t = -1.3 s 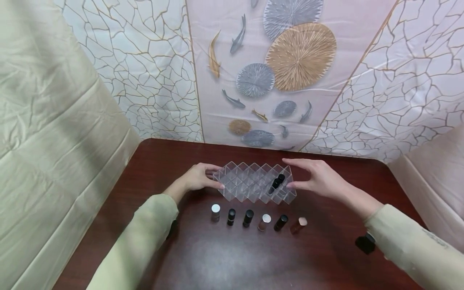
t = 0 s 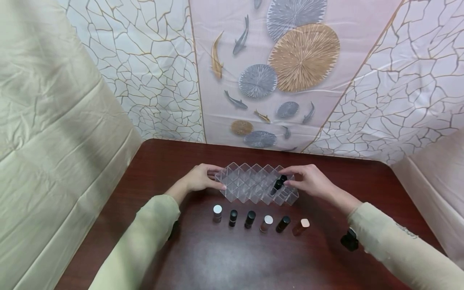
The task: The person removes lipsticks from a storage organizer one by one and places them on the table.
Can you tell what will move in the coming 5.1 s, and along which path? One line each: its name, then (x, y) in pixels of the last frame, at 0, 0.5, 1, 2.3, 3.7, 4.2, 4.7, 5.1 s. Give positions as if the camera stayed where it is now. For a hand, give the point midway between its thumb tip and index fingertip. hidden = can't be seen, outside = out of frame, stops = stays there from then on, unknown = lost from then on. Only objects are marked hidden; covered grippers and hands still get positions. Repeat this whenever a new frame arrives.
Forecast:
black lipstick with thin metallic band: (282, 180) (283, 179) (285, 176) (306, 188) (318, 222) (318, 226) stops
right hand: (286, 177) (286, 176) (290, 171) (313, 182) (325, 217) (325, 221) (326, 219) (320, 205)

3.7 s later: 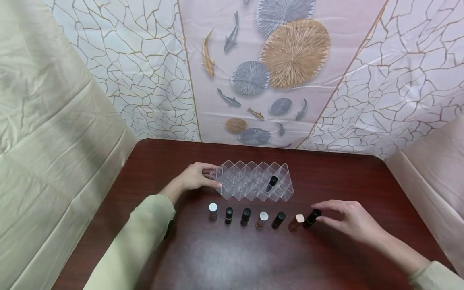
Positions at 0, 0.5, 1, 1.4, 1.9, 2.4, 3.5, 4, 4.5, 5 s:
right hand: (319, 213) (320, 217) (320, 215) (314, 201) (305, 180) (293, 171) (280, 175) (278, 179) stops

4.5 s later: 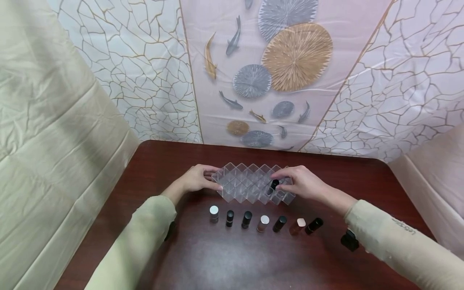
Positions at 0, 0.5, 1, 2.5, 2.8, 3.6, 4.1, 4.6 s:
plain black lipstick: (273, 187) (273, 186) (277, 179) (319, 193) (326, 199) (337, 217) (333, 224) (332, 226)
right hand: (278, 182) (278, 181) (284, 173) (329, 186) (336, 193) (347, 210) (343, 218) (341, 221)

